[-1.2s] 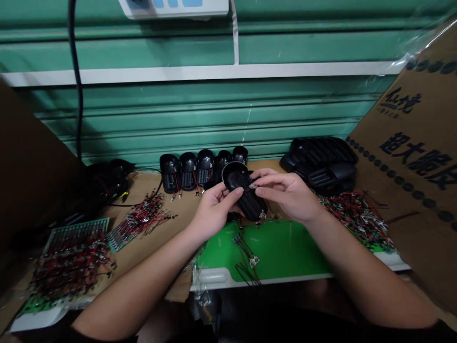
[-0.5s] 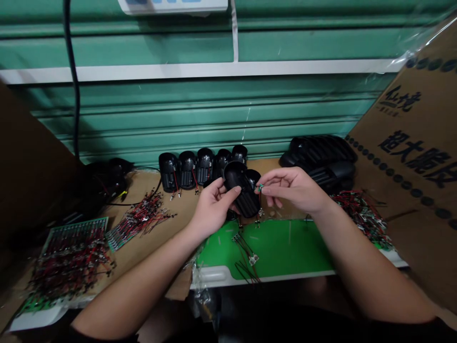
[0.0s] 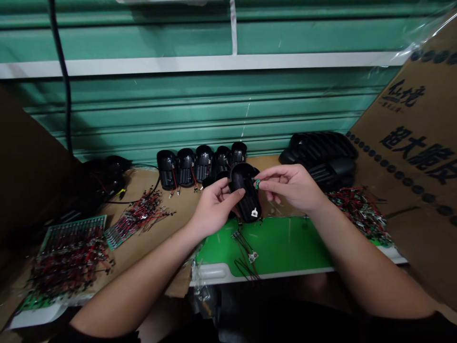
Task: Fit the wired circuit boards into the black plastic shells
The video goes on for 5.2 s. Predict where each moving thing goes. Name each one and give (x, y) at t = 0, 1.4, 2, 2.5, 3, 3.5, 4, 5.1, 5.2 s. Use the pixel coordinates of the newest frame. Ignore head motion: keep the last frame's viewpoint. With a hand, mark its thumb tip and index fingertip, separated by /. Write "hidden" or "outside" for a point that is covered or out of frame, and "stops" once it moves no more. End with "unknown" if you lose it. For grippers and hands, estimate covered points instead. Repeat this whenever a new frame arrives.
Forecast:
black plastic shell: (245, 191) (243, 193) (248, 194) (248, 194) (276, 153) (252, 164) stops
black plastic shell: hidden hidden hidden hidden hidden (290, 156) (289, 155) (255, 192) (249, 198)
small wired circuit board: (256, 184) (251, 187) (252, 188) (253, 188) (283, 151) hidden hidden hidden hidden
left hand: (252, 190)/(244, 188) (254, 195)/(248, 189) (255, 195)/(247, 192) (254, 195)/(247, 194) (250, 201)/(246, 195) (243, 237)/(245, 237) (244, 242)/(242, 241) (240, 182)/(250, 192) (245, 189)/(253, 197)
right hand: (256, 187)/(254, 182) (247, 189)/(253, 184) (248, 191)/(259, 200) (248, 191)/(254, 198) (281, 151)/(280, 158) (262, 166)/(260, 169) (282, 164)/(285, 157) unknown

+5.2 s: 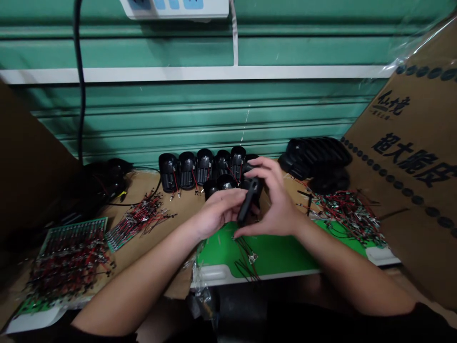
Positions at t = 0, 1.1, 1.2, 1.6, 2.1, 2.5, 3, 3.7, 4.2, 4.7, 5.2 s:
black plastic shell: (249, 200) (211, 174) (210, 173) (211, 177) (218, 182) (220, 183) (226, 190) (206, 179) (204, 178) (208, 183) (193, 174)
wired circuit board strip: (239, 239) (250, 247) (252, 216) (253, 181) (241, 187) (241, 189) (244, 189) (253, 188) (260, 186) (255, 188) (258, 184)
left hand: (246, 191)/(253, 199) (231, 181)/(226, 173) (231, 180)/(225, 172) (239, 183)/(227, 178) (243, 190)/(235, 192) (242, 193)/(234, 192) (241, 195)/(234, 191) (229, 181)/(223, 183) (228, 181)/(221, 181) (228, 184)/(222, 184) (227, 177)/(220, 182)
right hand: (235, 231)/(246, 172) (249, 252)/(241, 245) (252, 221)/(241, 213) (255, 180)/(256, 176) (243, 188)/(247, 186) (240, 190)/(243, 188) (240, 192)/(247, 195) (251, 184)/(253, 188) (256, 179)/(257, 186) (252, 184)/(254, 188) (260, 183)/(255, 184)

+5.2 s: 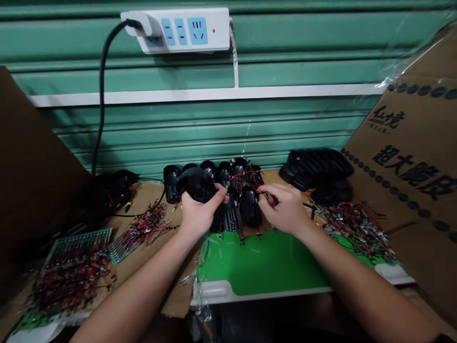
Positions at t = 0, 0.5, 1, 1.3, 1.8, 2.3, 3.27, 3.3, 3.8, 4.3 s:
black plastic shell: (196, 186) (204, 189) (187, 180) (198, 182) (231, 204) (226, 196) (237, 211) stops
wired circuit board strip: (260, 195) (255, 194) (255, 248) (248, 266) (253, 261) stops
small wired circuit board: (228, 186) (231, 191) (218, 179) (228, 185) (247, 215) (255, 202) (249, 204) stops
left hand: (229, 189)/(222, 193) (233, 193)/(227, 198) (221, 183)/(214, 183) (231, 189)/(225, 191) (251, 224)/(243, 217) (233, 187)/(233, 195) (247, 202)/(242, 208) (247, 202)/(242, 209) (249, 206)/(245, 209) (250, 208)/(247, 206)
right hand: (262, 195)/(257, 195) (259, 196)/(255, 200) (253, 251)/(252, 252) (250, 264)/(244, 260) (246, 213)/(251, 224) (256, 203)/(255, 203) (248, 207)/(249, 204) (247, 206)/(249, 203) (244, 208)/(247, 204) (243, 209)/(249, 206)

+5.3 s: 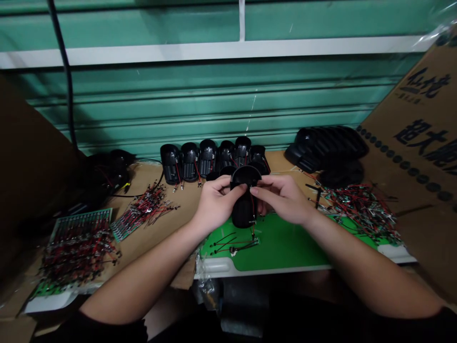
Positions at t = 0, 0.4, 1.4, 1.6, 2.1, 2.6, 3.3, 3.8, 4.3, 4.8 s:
black plastic shell: (244, 195) (248, 195) (284, 145) (273, 148) (258, 152) (262, 152) stops
black plastic shell: hidden hidden hidden hidden hidden (301, 143) (297, 148) (298, 151) (241, 187) (218, 175)
small wired circuit board: (251, 188) (252, 189) (286, 145) (277, 147) (265, 153) hidden hidden hidden hidden hidden
left hand: (250, 186)/(246, 190) (254, 189)/(249, 188) (260, 220)/(254, 219) (260, 230)/(249, 227) (259, 230)/(245, 226) (258, 226)/(244, 225) (254, 215)/(246, 218) (250, 200)/(250, 200) (251, 203)/(248, 172) (217, 164)/(217, 157)
right hand: (245, 196)/(250, 195) (246, 196)/(253, 197) (282, 143)/(289, 145) (271, 146)/(279, 148) (260, 156)/(265, 153) unknown

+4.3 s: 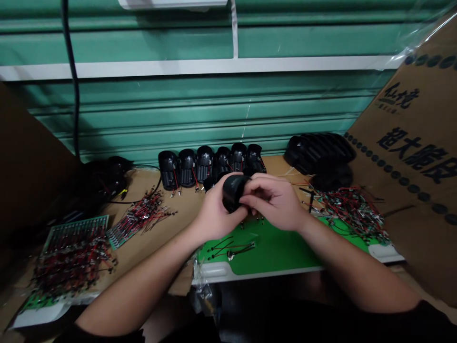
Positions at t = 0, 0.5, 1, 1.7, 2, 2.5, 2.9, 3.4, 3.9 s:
black plastic shell: (234, 191) (215, 181) (204, 173) (229, 188) (225, 188) (224, 188) (224, 190) (209, 182) (210, 180)
wired circuit board strip: (251, 245) (251, 245) (249, 248) (246, 185) (243, 186) (243, 188) (243, 189) (246, 197) (252, 252)
left hand: (247, 207)/(244, 177) (214, 170)/(215, 163) (216, 170)/(209, 164) (250, 189)/(241, 187) (247, 187)/(238, 184) (243, 190)/(236, 187) (243, 191)/(236, 188) (233, 179)/(224, 177) (231, 178)/(223, 173)
right hand: (238, 200)/(244, 200) (250, 250)/(253, 244) (259, 251)/(251, 253) (245, 185)/(251, 185) (244, 189)/(246, 186) (242, 190)/(246, 194) (243, 190)/(243, 196) (242, 198)/(248, 202) (254, 261)/(259, 259)

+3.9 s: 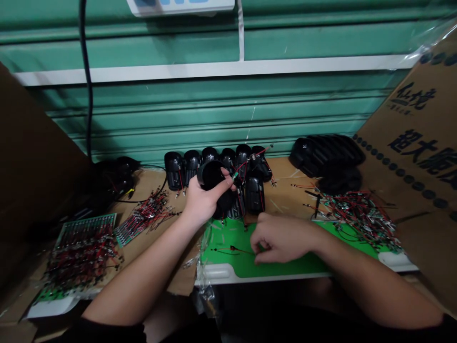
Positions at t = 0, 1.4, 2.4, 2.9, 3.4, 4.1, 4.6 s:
black plastic shell: (216, 183) (230, 196) (241, 200) stops
wired circuit board strip: (256, 254) (233, 243) stops
small wired circuit board: (235, 176) (259, 196) (247, 191) (247, 193) stops
left hand: (236, 179)/(228, 174) (236, 188)/(234, 185) (250, 194)/(244, 189) stops
right hand: (258, 264)/(262, 262) (260, 201)/(257, 196) (246, 194)/(248, 194) (249, 194)/(248, 197) (250, 194)/(251, 197) (244, 200)/(252, 205) (243, 200)/(250, 201)

